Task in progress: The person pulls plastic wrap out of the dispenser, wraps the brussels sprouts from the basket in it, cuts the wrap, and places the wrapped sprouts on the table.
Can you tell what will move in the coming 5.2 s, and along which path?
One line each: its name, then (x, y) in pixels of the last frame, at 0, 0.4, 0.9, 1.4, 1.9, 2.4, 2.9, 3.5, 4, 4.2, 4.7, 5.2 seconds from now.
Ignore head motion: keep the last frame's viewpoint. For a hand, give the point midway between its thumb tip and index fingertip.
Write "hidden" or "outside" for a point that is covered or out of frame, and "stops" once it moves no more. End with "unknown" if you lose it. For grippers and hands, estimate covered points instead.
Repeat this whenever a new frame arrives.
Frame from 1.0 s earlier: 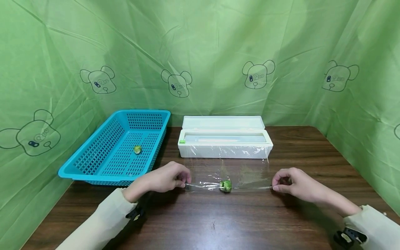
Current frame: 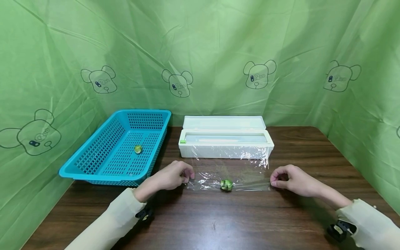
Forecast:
green brussels sprout: (226, 185) (226, 184) (226, 183) (226, 180) (225, 180) (225, 180) (225, 179) (225, 177) (225, 174) (226, 172) (225, 169) (224, 165)
clear plastic wrap sheet: (229, 174) (229, 174) (229, 173) (229, 171) (225, 171) (223, 171) (223, 170) (226, 168) (225, 166) (226, 165) (226, 163) (225, 161)
left hand: (186, 181) (185, 181) (186, 179) (187, 178) (189, 178) (191, 170) (187, 167) (222, 180) (224, 178) (224, 175) (223, 170) (221, 170)
right hand: (272, 185) (272, 185) (270, 184) (263, 176) (228, 181) (227, 182) (227, 181) (225, 178) (226, 174) (227, 175) (227, 171) (227, 166)

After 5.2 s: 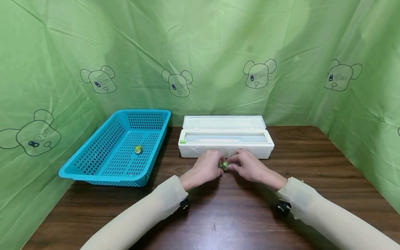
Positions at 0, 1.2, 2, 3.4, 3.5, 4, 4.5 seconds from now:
clear plastic wrap sheet: (225, 161) (225, 159) (225, 159) (209, 163) stops
left hand: (221, 170) (222, 165) (222, 164) (183, 142) stops
right hand: (227, 166) (227, 163) (228, 166) (193, 142) (190, 141) (182, 140) (180, 142)

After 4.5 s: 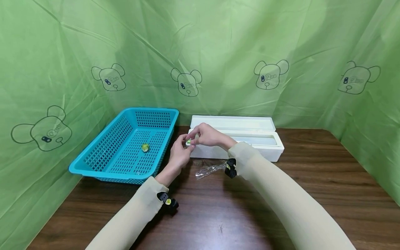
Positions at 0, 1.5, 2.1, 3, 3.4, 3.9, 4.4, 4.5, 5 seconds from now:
green slide cutter tab: (189, 142) (191, 141) (192, 141) (193, 142) (193, 142) (205, 142) (221, 142) (227, 142) (248, 144)
right hand: (188, 142) (190, 143) (190, 143) (192, 143) (193, 143) (204, 144) (221, 144) (226, 144) (247, 145)

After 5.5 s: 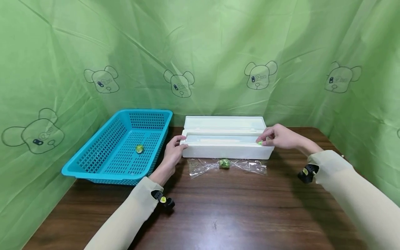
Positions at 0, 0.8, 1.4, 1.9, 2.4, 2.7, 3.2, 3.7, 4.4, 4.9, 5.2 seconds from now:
green slide cutter tab: (260, 142) (270, 142) stops
left hand: (185, 142) (185, 142) (181, 144) (187, 151) (188, 150) (189, 150) (189, 150) (185, 152) (190, 152) (189, 156) (188, 157)
right hand: (259, 144) (273, 141) (274, 152) (269, 153) (266, 151) (265, 151) (265, 154) (266, 154) (264, 154) (266, 155) (267, 156)

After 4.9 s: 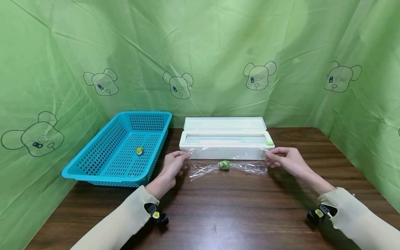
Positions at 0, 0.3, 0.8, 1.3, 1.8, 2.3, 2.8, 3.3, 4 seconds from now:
left hand: (189, 157) (188, 159) (186, 162) (186, 164) (186, 166) (186, 168) (191, 161) (215, 160) (221, 168)
right hand: (266, 156) (268, 157) (270, 160) (270, 167) (269, 171) (269, 172) (272, 168) (242, 165) (231, 173)

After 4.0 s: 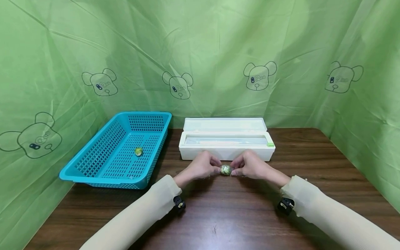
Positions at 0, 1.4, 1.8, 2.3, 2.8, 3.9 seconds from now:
green brussels sprout: (226, 170) (225, 179) (225, 183) (226, 185) (230, 185) (226, 189)
clear plastic wrap sheet: (226, 170) (226, 180) (226, 184) (229, 188) (237, 191) (235, 206)
left hand: (221, 170) (219, 181) (220, 181) (219, 178) (230, 183) (228, 185)
right hand: (231, 174) (232, 190) (231, 194) (235, 200) (259, 202) (235, 209)

